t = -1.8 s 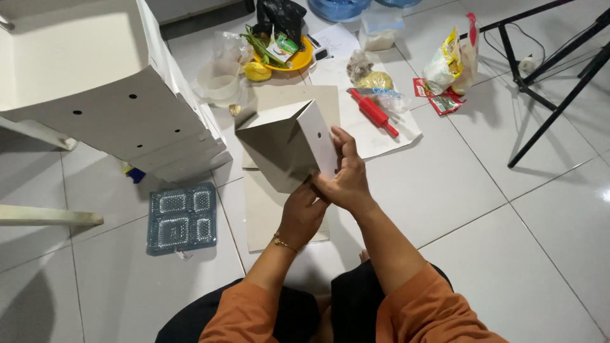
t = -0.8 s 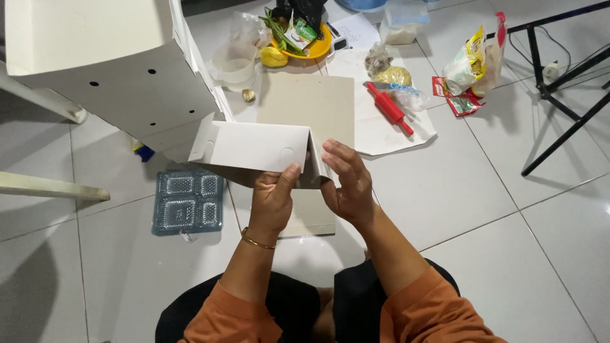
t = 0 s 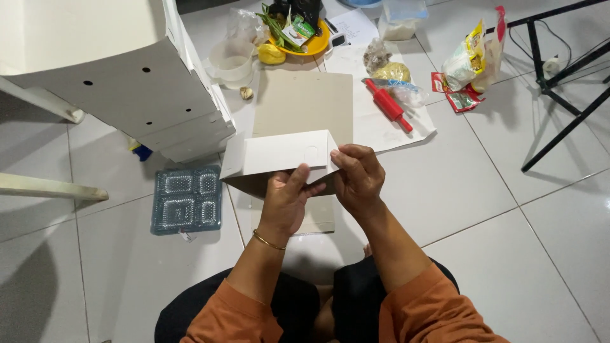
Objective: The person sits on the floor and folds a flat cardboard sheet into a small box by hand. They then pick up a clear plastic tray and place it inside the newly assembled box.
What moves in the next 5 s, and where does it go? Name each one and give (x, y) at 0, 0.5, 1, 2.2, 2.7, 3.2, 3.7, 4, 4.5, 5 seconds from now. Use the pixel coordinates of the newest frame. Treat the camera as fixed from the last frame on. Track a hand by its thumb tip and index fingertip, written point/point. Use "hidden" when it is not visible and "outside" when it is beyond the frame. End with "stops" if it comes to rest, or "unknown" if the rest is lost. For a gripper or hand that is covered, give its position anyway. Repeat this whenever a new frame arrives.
white cardboard box: (281, 164) (264, 141) (276, 156) (278, 174) (274, 171) (274, 171) (271, 170) (268, 168) (269, 164) (272, 161)
left hand: (307, 162)/(312, 156) (304, 176)/(305, 179) (309, 167)/(316, 174) (312, 179)/(315, 182) (312, 183)/(310, 179) (312, 184)/(308, 178) (313, 184)/(309, 174) (311, 183)/(308, 170) (305, 182)/(302, 170) (311, 178)/(306, 166)
right hand: (338, 160)/(331, 156) (308, 181)/(311, 164) (315, 172)/(319, 164) (319, 180)/(323, 187) (318, 178)/(321, 184) (316, 175)/(320, 181) (314, 176)/(316, 180) (313, 176)/(314, 182) (312, 176)/(313, 181) (315, 172)/(313, 173)

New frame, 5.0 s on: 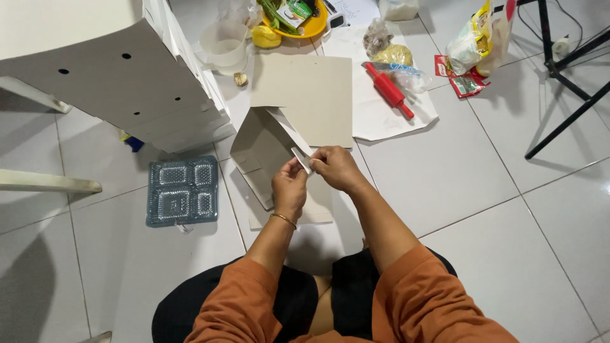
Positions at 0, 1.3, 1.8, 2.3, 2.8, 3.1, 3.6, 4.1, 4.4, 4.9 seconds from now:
white cardboard box: (268, 152) (265, 145) (303, 134) (277, 154) (306, 148) (302, 164) (274, 167) (282, 165) stops
left hand: (309, 169)/(303, 156) (298, 160)/(298, 159) (324, 177)/(322, 162) (271, 148)/(267, 139) (286, 159)/(278, 150) (280, 159)/(276, 150) (300, 158)/(297, 172) (309, 163)/(315, 171) (311, 163)/(311, 164) (311, 161)/(309, 161)
right hand: (313, 163)/(311, 164) (300, 183)/(306, 173) (316, 156)/(345, 127) (309, 155)/(303, 152) (333, 138)/(325, 138) (334, 140)/(324, 139) (314, 149)/(312, 150) (318, 152)/(319, 156) stops

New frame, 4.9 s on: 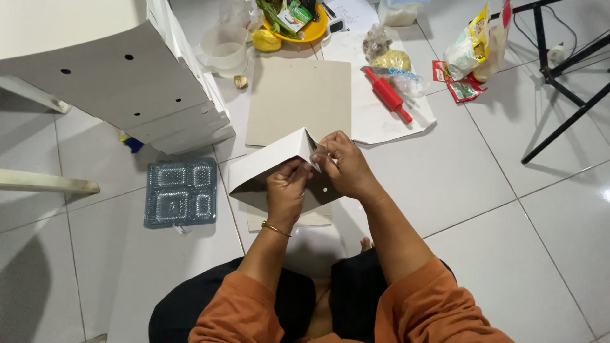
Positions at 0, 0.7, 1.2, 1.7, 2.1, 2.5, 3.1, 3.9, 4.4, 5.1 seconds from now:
white cardboard box: (280, 167) (278, 164) (277, 164) (265, 158) (269, 162) (281, 179) (290, 316) outside outside (262, 192)
left hand: (310, 164)/(308, 163) (306, 162)/(306, 162) (305, 162)/(303, 162) (297, 162)/(300, 162) (300, 164)/(301, 163) (295, 154)/(301, 148) (264, 175)/(197, 130) (246, 171)/(252, 148) (247, 189)/(235, 155) (249, 166)/(243, 147)
right hand: (315, 155)/(319, 159) (312, 158)/(316, 157) (316, 156)/(319, 159) (312, 163)/(310, 159) (310, 164)/(309, 162) (306, 162)/(309, 151) (356, 134)/(357, 110) (352, 170)/(345, 135) (367, 171)/(359, 148) (322, 154)/(333, 129)

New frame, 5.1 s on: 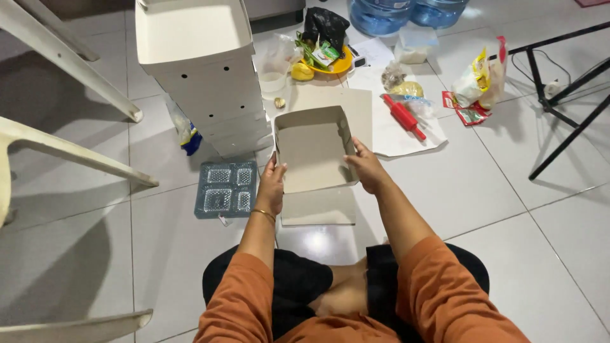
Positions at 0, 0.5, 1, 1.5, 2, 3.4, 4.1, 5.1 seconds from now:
white cardboard box: (315, 150) (313, 132) (293, 133) (295, 149) (317, 137) stops
stack of bluish plastic trays: (226, 189) (226, 189) (226, 189) (226, 189) (255, 181) (266, 167) (269, 171) (269, 165)
clear plastic tray: hidden hidden hidden hidden hidden hidden (289, 149) (314, 138)
left hand: (284, 165)/(278, 150) (284, 170)/(276, 166) (285, 165)/(281, 167) (276, 181)/(265, 174) (285, 192)/(280, 175) (285, 178)/(276, 157) (266, 163)/(253, 163) (304, 166)/(297, 166)
right hand: (346, 155)/(355, 137) (339, 167)/(346, 163) (343, 162)/(342, 171) (326, 176)/(343, 162) (318, 188)/(331, 170) (284, 171)/(287, 172) (316, 149)/(316, 152) (307, 176)/(308, 174)

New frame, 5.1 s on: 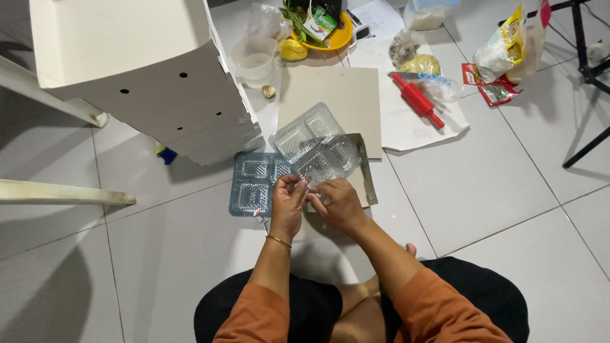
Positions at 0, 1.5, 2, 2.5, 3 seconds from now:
clear plastic tray: (315, 146) (304, 151) (310, 143) (338, 132) (341, 138)
clear plastic tray: hidden hidden hidden (256, 156) (261, 183)
left hand: (305, 180)/(296, 180) (314, 185)/(305, 184) (310, 187)/(309, 189) (265, 193)/(266, 196) (230, 199)/(227, 196)
right hand: (309, 194)/(311, 191) (316, 185)/(320, 191) (317, 186)/(314, 178) (369, 158)/(364, 155) (373, 155)/(367, 148)

